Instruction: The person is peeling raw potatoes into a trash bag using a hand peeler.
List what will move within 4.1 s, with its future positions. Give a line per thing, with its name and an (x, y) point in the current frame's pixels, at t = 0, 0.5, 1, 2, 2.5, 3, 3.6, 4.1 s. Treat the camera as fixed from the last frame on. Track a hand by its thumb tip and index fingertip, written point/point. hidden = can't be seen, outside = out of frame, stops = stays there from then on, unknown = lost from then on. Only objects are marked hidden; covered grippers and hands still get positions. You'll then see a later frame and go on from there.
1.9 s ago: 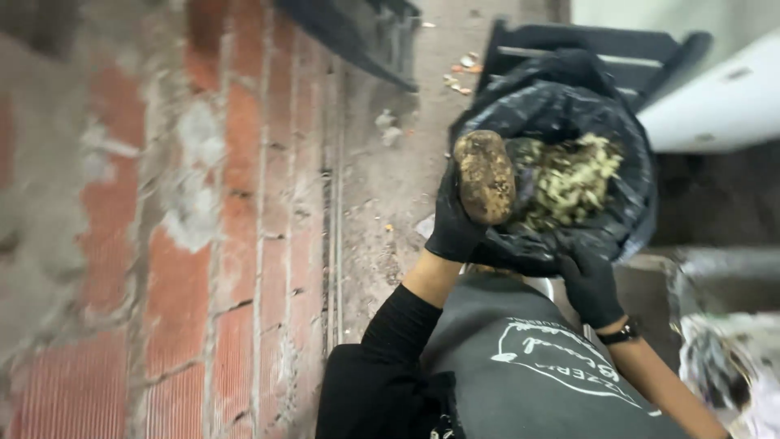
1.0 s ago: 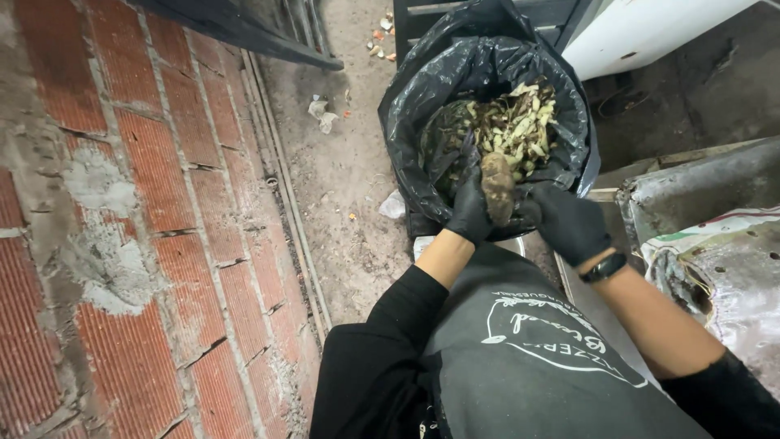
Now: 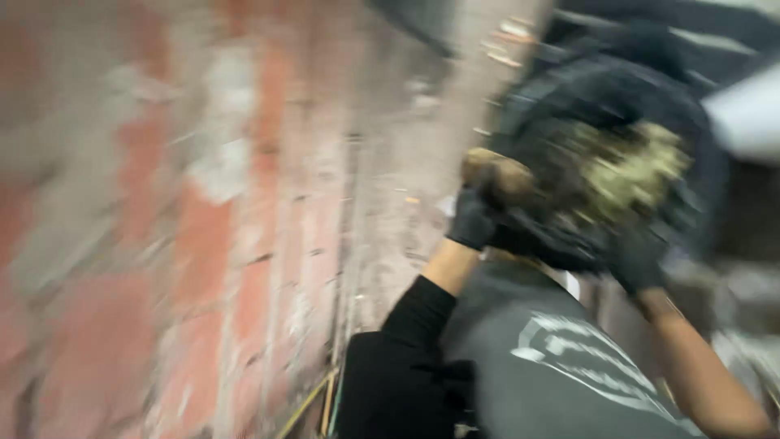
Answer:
large potato: (497, 176) (54, 163) (380, 140) (559, 212) (577, 221) (559, 215) stops
black hand peeler: hidden hidden hidden (589, 226) (592, 220) (594, 214) (593, 250) hidden
left hand: (486, 160)/(490, 150) (137, 163)/(82, 150) (361, 151)/(361, 122) (548, 190)/(566, 188) (565, 197)/(589, 202) (549, 189)/(574, 194) (560, 194)/(579, 195) (559, 194)/(582, 198)
right hand: (607, 232)/(603, 218) (593, 223)/(587, 214) (588, 231)/(585, 218) (591, 229)/(600, 225) (621, 210)/(616, 211) (593, 209)/(598, 207) (603, 246)/(612, 245) (615, 236)/(617, 234)

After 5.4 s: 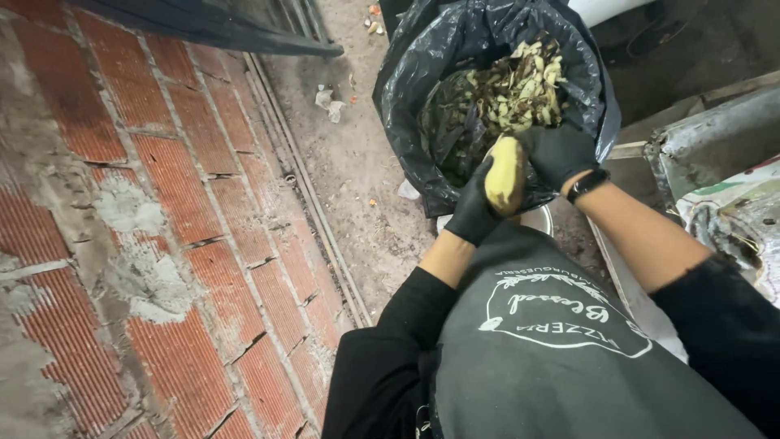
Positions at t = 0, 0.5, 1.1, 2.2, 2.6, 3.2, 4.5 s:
large potato: (506, 174) (499, 167) (481, 167) (500, 180) (506, 167) (517, 168) (497, 175)
left hand: (489, 157)/(516, 151) (483, 147)/(507, 136) (467, 149)/(488, 145) (488, 155)/(518, 151) (489, 148)/(511, 140) (491, 150)/(519, 141) (479, 162)/(504, 154)
right hand: (523, 138)/(527, 141) (526, 193)/(529, 187) (497, 151)/(494, 152) (525, 153)/(528, 150) (559, 175)/(553, 167) (550, 143)/(547, 141) (525, 189)/(533, 191)

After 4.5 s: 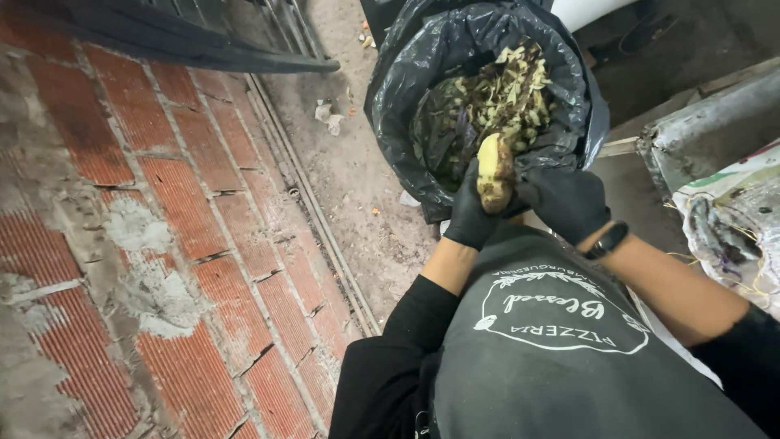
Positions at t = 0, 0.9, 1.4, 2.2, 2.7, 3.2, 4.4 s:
large potato: (495, 172) (496, 170) (497, 176) (490, 172) (503, 166) (477, 176) (492, 171)
black hand peeler: (519, 183) (517, 189) hidden hidden (536, 168) hidden (520, 187)
left hand: (476, 160)/(500, 151) (475, 144)/(499, 139) (480, 149)/(507, 145) (476, 149)/(500, 146) (480, 147)/(509, 139) (457, 155)/(479, 145) (468, 153)/(496, 144)
right hand: (521, 184)/(530, 186) (518, 190)/(529, 190) (509, 133)/(516, 136) (517, 160)/(521, 159) (549, 164)/(547, 165) (501, 160)/(493, 157) (530, 185)/(529, 181)

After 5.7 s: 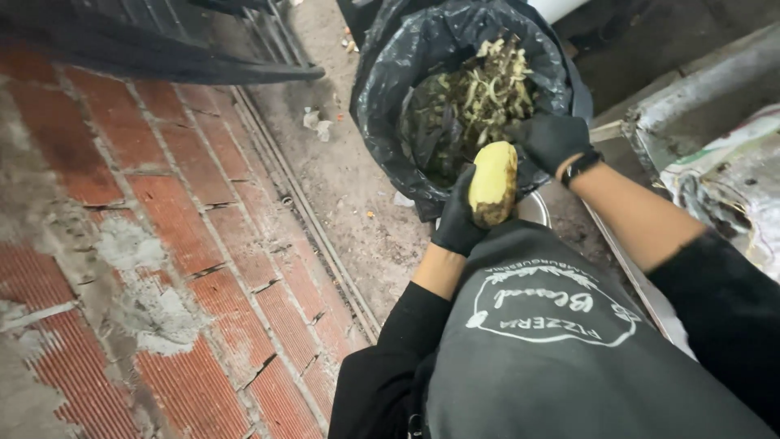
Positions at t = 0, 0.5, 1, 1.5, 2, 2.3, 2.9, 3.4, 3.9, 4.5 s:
large potato: (494, 183) (486, 173) (480, 177) (477, 172) (477, 173) (477, 174) (485, 174) (479, 172) (486, 175) (480, 182)
black hand peeler: (517, 130) (511, 182) (509, 165) (507, 149) (512, 147) (512, 146) (519, 153) (531, 148) stops
left hand: (470, 166)/(498, 157) (465, 158)/(495, 151) (495, 180)/(480, 154) (493, 188)/(468, 148) (484, 185)/(467, 151) (481, 187)/(461, 155) (491, 190)/(472, 155) (485, 187)/(467, 155) (495, 189)/(475, 154) (490, 194)/(478, 163)
right hand: (515, 134)/(523, 137) (516, 184)/(519, 182) (520, 145)/(526, 151) (510, 147)/(513, 153) (507, 146)/(519, 158) (510, 150)/(525, 155) (513, 155)/(524, 155) (531, 155)/(532, 156) stops

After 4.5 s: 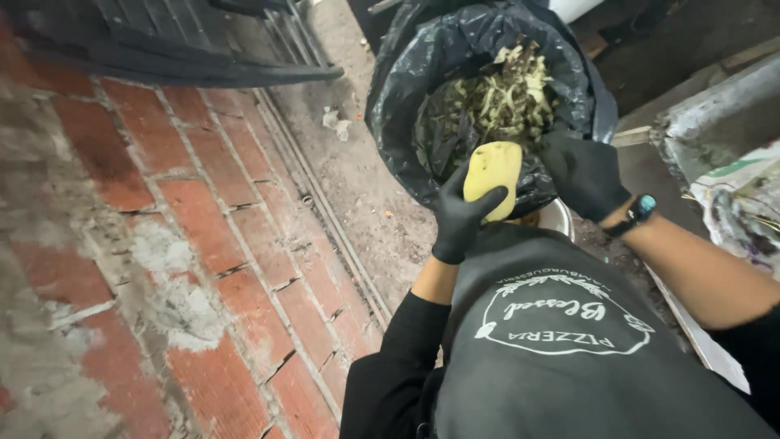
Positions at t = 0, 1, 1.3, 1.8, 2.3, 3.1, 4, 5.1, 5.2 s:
large potato: (492, 179) (488, 174) (489, 185) (474, 224) (482, 199) (508, 198) (495, 178) (502, 185) (494, 180)
black hand peeler: (544, 146) (535, 154) (542, 152) (512, 148) (534, 158) (528, 161) hidden (533, 148) (520, 164)
left hand: (503, 191)/(491, 159) (503, 189)/(479, 151) (482, 194)/(478, 157) (467, 193)/(482, 174) (467, 190)/(480, 168) (526, 213)/(503, 164) (514, 188)/(483, 158) (512, 175)/(501, 152) (507, 173)/(501, 153)
right hand: (541, 153)/(541, 153) (532, 147)/(539, 152) (539, 152)/(547, 160) (518, 155)/(521, 163) (528, 155)/(543, 161) (531, 152)/(534, 159) (528, 143)/(530, 142) (531, 148)/(528, 145) (529, 159)/(526, 156)

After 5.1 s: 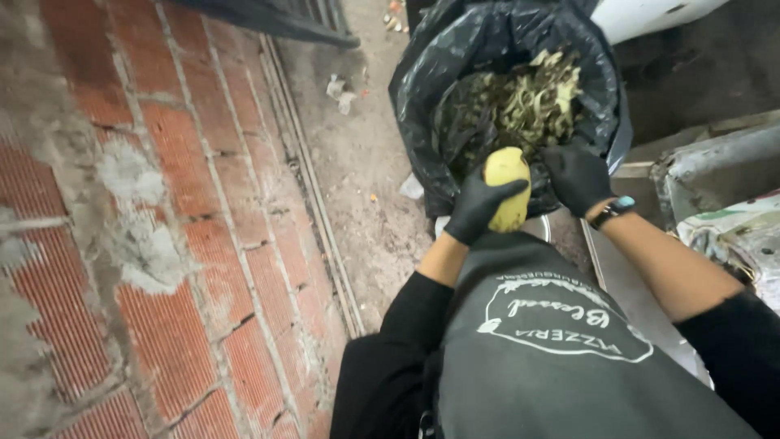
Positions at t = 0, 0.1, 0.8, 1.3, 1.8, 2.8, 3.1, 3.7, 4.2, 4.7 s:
large potato: (507, 189) (500, 183) (517, 192) (500, 186) (503, 195) (495, 171) (502, 176) (499, 191) (513, 196) (503, 197)
black hand peeler: (541, 159) (527, 172) (530, 168) (532, 166) (530, 172) (521, 170) (531, 165) (521, 176) (548, 156) (519, 176)
left hand: (520, 181)/(512, 156) (515, 178)/(511, 158) (516, 182)/(523, 166) (487, 172)/(506, 168) (514, 197)/(512, 169) (513, 179)/(495, 161) (521, 182)/(512, 157) (522, 187)/(516, 174) (525, 194)/(527, 170) (514, 189)/(518, 170)
right hand: (541, 158)/(536, 155) (537, 169)/(533, 165) (532, 168)/(533, 163) (541, 170)/(538, 181) (533, 171)/(532, 173) (519, 170)/(530, 173) (534, 155)/(536, 150) (533, 171)/(537, 175) (543, 160)/(546, 164) (528, 173)/(531, 177)

